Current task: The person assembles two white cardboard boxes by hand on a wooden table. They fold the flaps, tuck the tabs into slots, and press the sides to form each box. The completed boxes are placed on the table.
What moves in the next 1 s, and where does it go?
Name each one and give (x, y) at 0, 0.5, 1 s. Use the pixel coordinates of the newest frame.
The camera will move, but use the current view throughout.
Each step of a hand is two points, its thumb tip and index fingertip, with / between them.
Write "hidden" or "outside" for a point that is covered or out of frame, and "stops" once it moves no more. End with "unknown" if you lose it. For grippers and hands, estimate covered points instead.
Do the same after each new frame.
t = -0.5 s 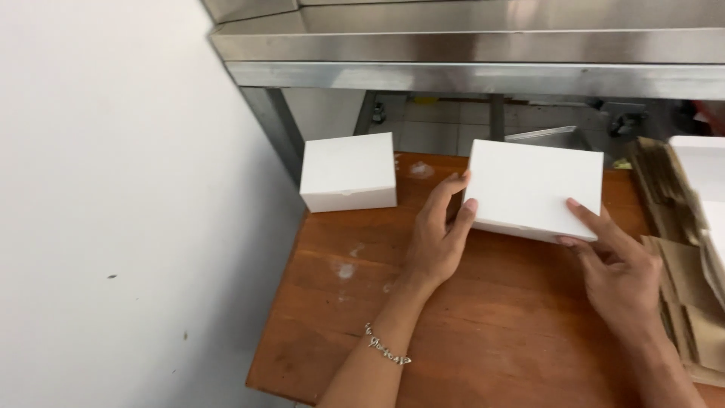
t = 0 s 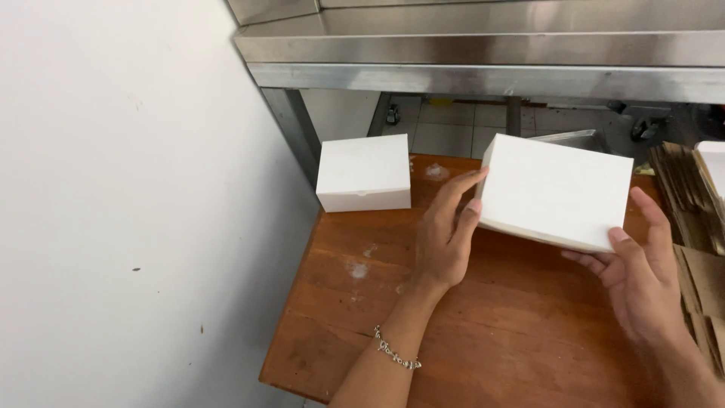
white cardboard box: (555, 193) (561, 189) (442, 162)
white cardboard box: (365, 172) (359, 173) (348, 176)
left hand: (476, 201)/(482, 174) (327, 182)/(309, 187) (317, 179)/(312, 179)
right hand: (617, 233)/(631, 192) (624, 229)/(636, 190) (494, 192)/(517, 147)

